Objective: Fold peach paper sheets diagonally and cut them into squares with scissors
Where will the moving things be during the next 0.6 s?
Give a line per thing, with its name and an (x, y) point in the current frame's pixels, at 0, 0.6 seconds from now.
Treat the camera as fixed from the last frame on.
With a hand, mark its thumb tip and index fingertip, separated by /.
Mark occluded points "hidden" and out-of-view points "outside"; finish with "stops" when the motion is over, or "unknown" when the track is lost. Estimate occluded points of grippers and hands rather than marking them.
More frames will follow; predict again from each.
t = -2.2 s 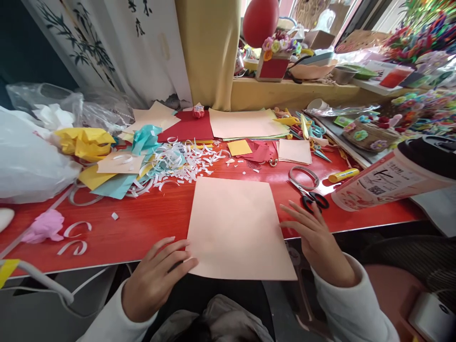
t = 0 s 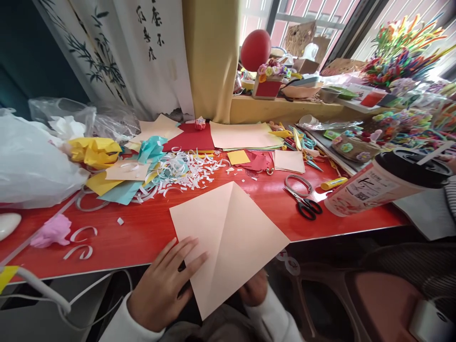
creased peach paper sheet: (224, 237) (215, 225)
left hand: (185, 271)/(204, 255) (180, 231)/(171, 219)
right hand: (251, 298)/(247, 301) (224, 255)/(222, 226)

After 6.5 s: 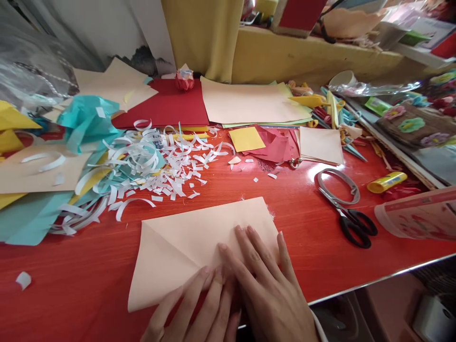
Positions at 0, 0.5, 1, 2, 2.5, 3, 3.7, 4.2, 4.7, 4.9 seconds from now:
creased peach paper sheet: (207, 249) (205, 248) (204, 262) (205, 261) (165, 277) outside outside outside outside outside
right hand: (238, 278)/(223, 243) (250, 269)/(230, 237) (259, 280)/(250, 249) (261, 324)/(242, 290) (321, 329)/(295, 296) outside unknown

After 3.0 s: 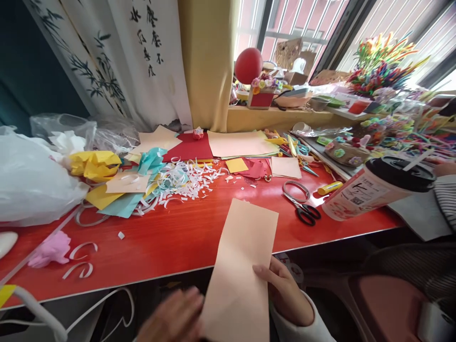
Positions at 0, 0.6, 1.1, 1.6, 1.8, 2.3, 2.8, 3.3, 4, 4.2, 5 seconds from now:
creased peach paper sheet: (242, 266) (208, 258) (204, 269) (213, 270) (208, 266) (206, 273) (215, 274) (220, 279) (223, 282) (224, 285) (226, 287)
left hand: (182, 338)/(187, 288) (195, 264)/(194, 255) (187, 268)/(180, 249) (189, 272)/(180, 251) (180, 265)/(163, 244) (203, 266)/(204, 249) (189, 271)/(200, 256) (200, 323)/(190, 238) (206, 258)/(205, 262) (207, 257)/(208, 254) (201, 255)/(205, 252)
right hand: (253, 264)/(244, 256) (251, 266)/(235, 246) (237, 258)/(229, 248) (242, 253)/(232, 246) (248, 250)/(238, 243) (226, 254)/(216, 247) (264, 232)/(228, 232) (239, 247)/(229, 239) (243, 253)/(237, 252) (244, 253)/(238, 252) (247, 250)/(239, 250)

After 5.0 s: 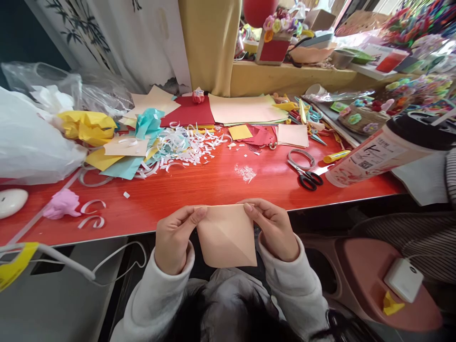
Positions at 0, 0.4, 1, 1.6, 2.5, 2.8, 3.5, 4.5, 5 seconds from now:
creased peach paper sheet: (227, 235) (238, 247) (244, 279) (249, 264) (249, 290) (249, 297) (264, 224) (241, 225) (240, 211)
left hand: (203, 209)/(207, 207) (219, 234)/(222, 237) (240, 254)/(244, 264) (248, 251)/(255, 243) (239, 267)/(244, 271) (230, 287)/(230, 299) unknown
right hand: (247, 205)/(239, 206) (256, 218)/(251, 221) (245, 238)/(240, 246) (256, 253)/(242, 255) (247, 269)/(241, 267) (274, 280)/(262, 280) (308, 214)/(305, 207) (227, 246)/(225, 232) (255, 220)/(239, 233)

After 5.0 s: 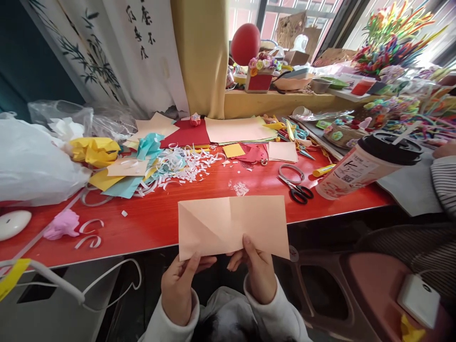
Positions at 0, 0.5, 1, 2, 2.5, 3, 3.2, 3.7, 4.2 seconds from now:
creased peach paper sheet: (232, 226) (214, 227) (207, 194) (211, 193) (218, 196) (218, 198) (218, 197) (214, 197) (213, 198)
black-handled scissors: (294, 188) (294, 188) (291, 193) (236, 244) (232, 243) stops
left hand: (201, 253)/(202, 252) (210, 240)/(212, 247) (206, 210)/(209, 212) (204, 210)/(210, 235) (208, 216)/(213, 244) (208, 216)/(214, 246) (208, 216)/(213, 244) (206, 215)/(212, 243) (217, 218)/(221, 239)
right hand: (246, 234)/(232, 249) (261, 229)/(257, 229) (290, 203)/(299, 201) (231, 267)/(219, 244) (232, 267)/(215, 241) (231, 265)/(219, 245) (227, 263)/(222, 250) (220, 259)/(226, 253) (217, 259)/(227, 253)

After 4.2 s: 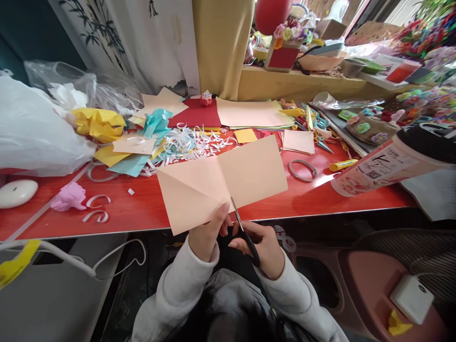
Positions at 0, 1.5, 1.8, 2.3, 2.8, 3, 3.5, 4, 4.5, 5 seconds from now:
creased peach paper sheet: (224, 183) (229, 196) (228, 197) (230, 193) (243, 201) (243, 204) (241, 211) stops
black-handled scissors: (242, 230) (245, 226) (245, 225) (250, 219) (269, 220) (267, 225) (263, 222) (260, 223) (258, 222) (254, 219)
left hand: (228, 205)/(230, 226) (237, 212)/(233, 234) (235, 213)/(234, 236) (242, 210)/(233, 240) (191, 211)/(198, 219) (227, 202)/(235, 182) (227, 209)/(247, 194) stops
right hand: (227, 245)/(236, 241) (230, 240)/(231, 234) (229, 238)/(232, 237) (233, 232)/(240, 236) (253, 239)/(254, 226) (254, 246)/(255, 232) (256, 243)/(247, 231) (253, 247)/(254, 235) (251, 240)/(256, 238) (246, 236)/(250, 233)

